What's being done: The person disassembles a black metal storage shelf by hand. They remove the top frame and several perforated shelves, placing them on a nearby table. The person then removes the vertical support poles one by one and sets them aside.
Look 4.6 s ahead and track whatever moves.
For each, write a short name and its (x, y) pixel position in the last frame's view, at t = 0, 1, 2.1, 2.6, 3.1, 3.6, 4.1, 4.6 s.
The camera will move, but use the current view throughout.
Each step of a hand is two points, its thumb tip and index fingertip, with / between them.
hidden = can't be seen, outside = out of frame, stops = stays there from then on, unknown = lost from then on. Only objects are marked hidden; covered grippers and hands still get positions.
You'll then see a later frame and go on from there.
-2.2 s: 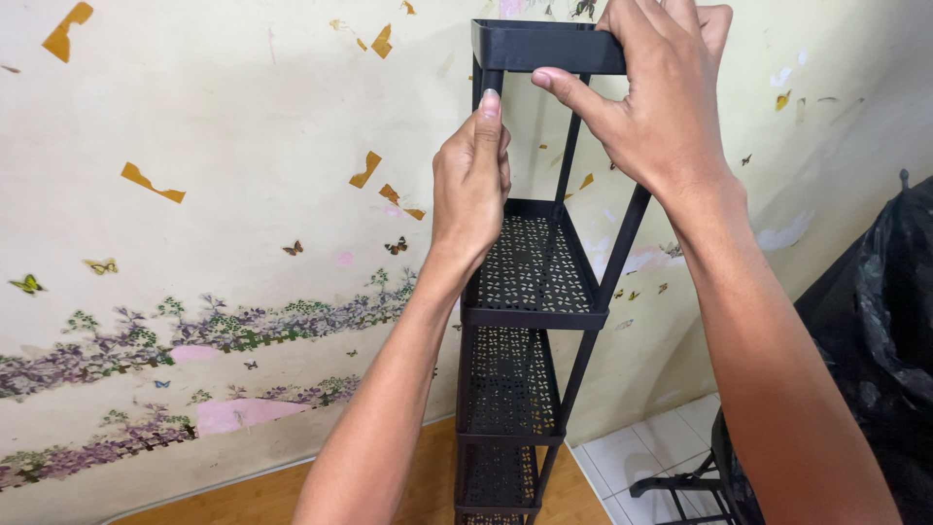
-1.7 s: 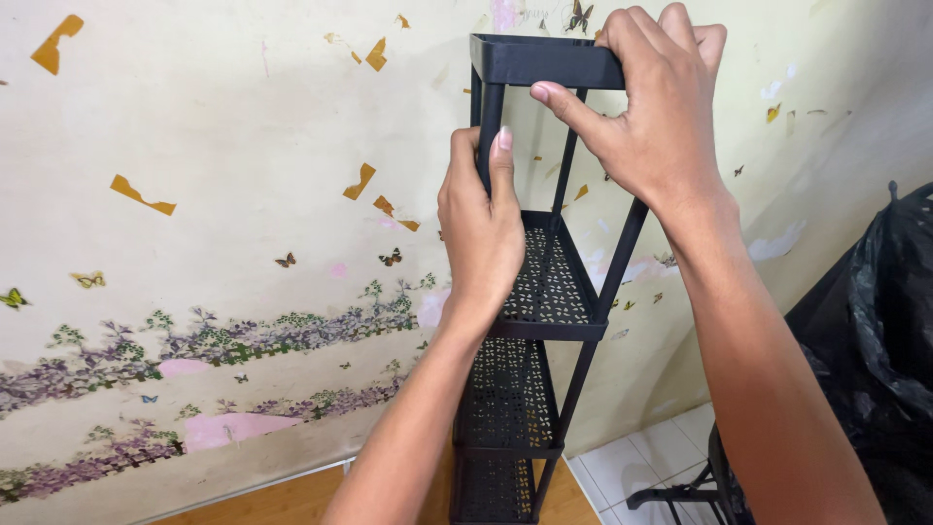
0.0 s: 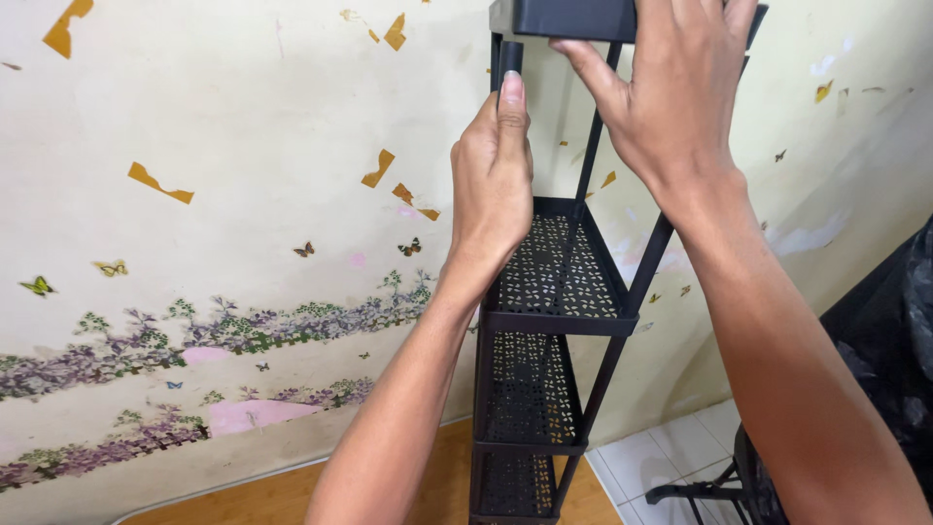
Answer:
black perforated shelf tray: (598, 17) outside outside outside (310, 6) (257, 87) (352, 179) (365, 329)
left hand: (509, 82)/(526, 147) (528, 82)/(530, 145) (538, 97)/(541, 130) (439, 89)/(483, 90) (195, 88)/(159, 46) (202, 166)/(157, 95) (271, 252)/(254, 195) (287, 332)/(290, 306)
right hand: (574, 55)/outside (668, 38)/(687, 6) (679, 6)/outside (606, 18)/(607, 12) (365, 127)/(364, 132) (301, 246)/(296, 206) (411, 245)/(438, 204) (444, 313)/(490, 280)

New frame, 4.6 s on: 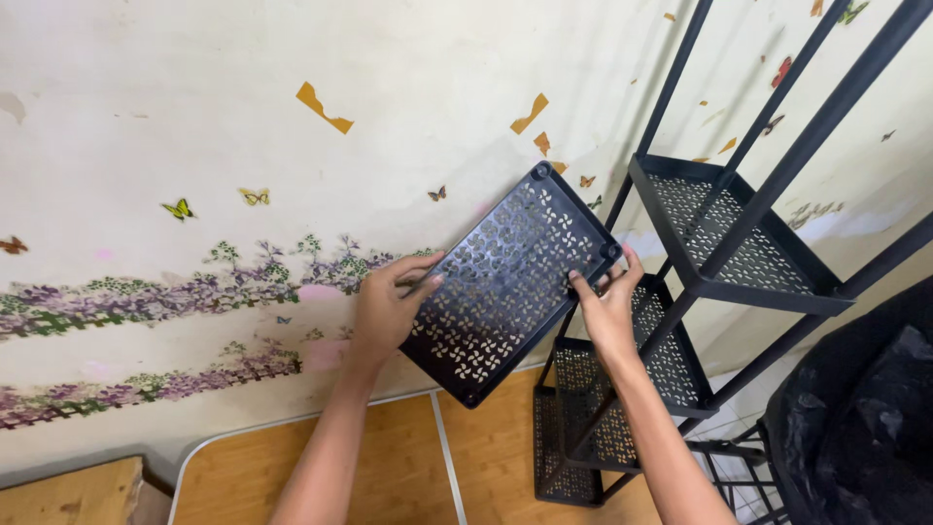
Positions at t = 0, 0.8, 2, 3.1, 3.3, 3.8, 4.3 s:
black perforated shelf tray: (504, 283) (444, 357) (448, 418) (463, 443) (463, 444) (465, 441) (480, 461)
left hand: (442, 279)/(441, 253) (376, 331)/(357, 308) (379, 433)/(377, 401) (436, 448)/(419, 425) (438, 452)/(418, 428) (438, 449)/(426, 429) (452, 398)/(451, 372)
right hand: (577, 274)/(624, 245) (539, 330)/(533, 332) (518, 420)/(529, 398) (500, 458)/(498, 442) (498, 457)/(498, 444) (498, 450)/(499, 440) (498, 388)/(505, 362)

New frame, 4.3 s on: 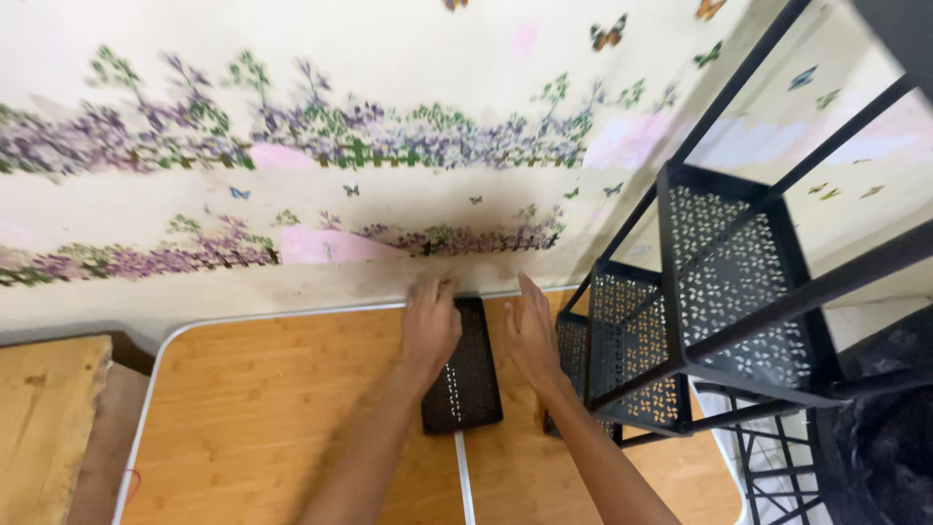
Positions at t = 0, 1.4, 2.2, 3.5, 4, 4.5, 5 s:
black support pole: (897, 379) outside (867, 19) (819, 1) outside outside outside
left hand: (450, 311)/(453, 279) outside outside outside outside outside outside
right hand: (510, 306)/(523, 275) outside outside outside outside outside outside

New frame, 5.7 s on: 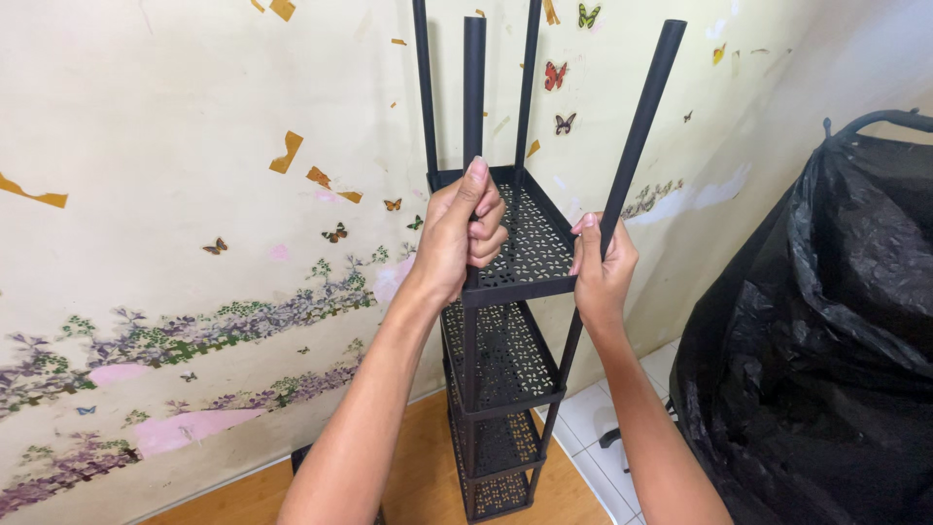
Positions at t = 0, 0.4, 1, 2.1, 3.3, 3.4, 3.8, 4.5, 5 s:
left hand: (470, 161)/(478, 213) (478, 163)/(489, 190) (470, 198)/(492, 174) (472, 267)/(486, 228) (474, 258)/(475, 228) (476, 259)/(471, 228) (470, 256)/(482, 226) (470, 250)/(481, 228) (479, 241)/(472, 222)

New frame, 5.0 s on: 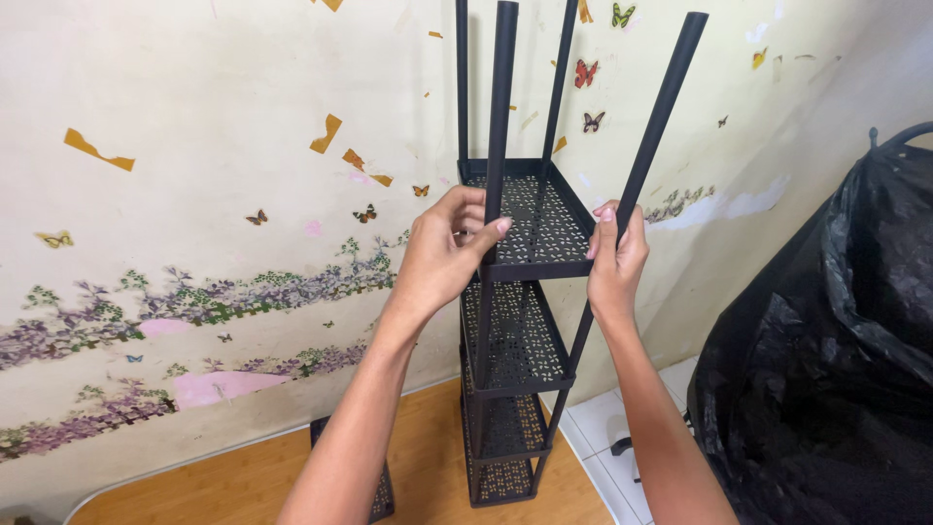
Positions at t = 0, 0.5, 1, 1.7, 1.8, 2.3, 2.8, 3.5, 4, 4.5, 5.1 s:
left hand: (504, 221)/(499, 203) (497, 196)/(505, 185) (495, 186)/(510, 164) (505, 160)/(517, 136) (506, 164)/(515, 142) (498, 162)/(507, 134) (500, 189)/(501, 163) (502, 235)/(501, 200) (503, 151)/(515, 203) (494, 158)/(506, 187) (508, 193)/(502, 165)
right hand: (608, 209)/(598, 216) (608, 207)/(598, 213) (615, 187)/(626, 156) (632, 165)/(613, 192) (636, 164)/(617, 195) (619, 189)/(599, 196) (604, 217)/(590, 217) (609, 219)/(595, 221) stops

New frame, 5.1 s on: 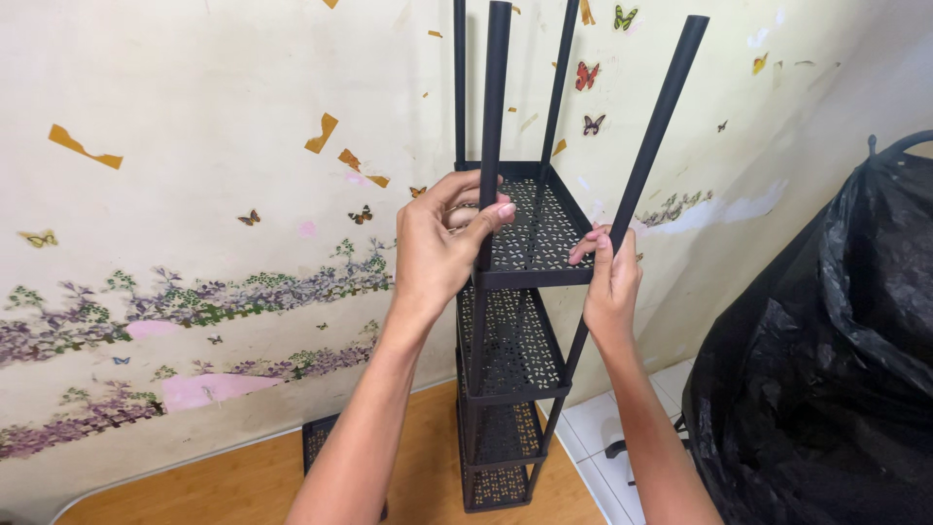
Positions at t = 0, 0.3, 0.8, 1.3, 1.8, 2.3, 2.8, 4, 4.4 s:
left hand: (506, 206)/(499, 178) (498, 218)/(503, 186) (496, 251)/(490, 216) (487, 257)/(502, 221) (502, 257)/(487, 224) (504, 251)/(485, 221) (497, 240)/(491, 204) (489, 252)/(506, 211) (498, 251)/(495, 219)

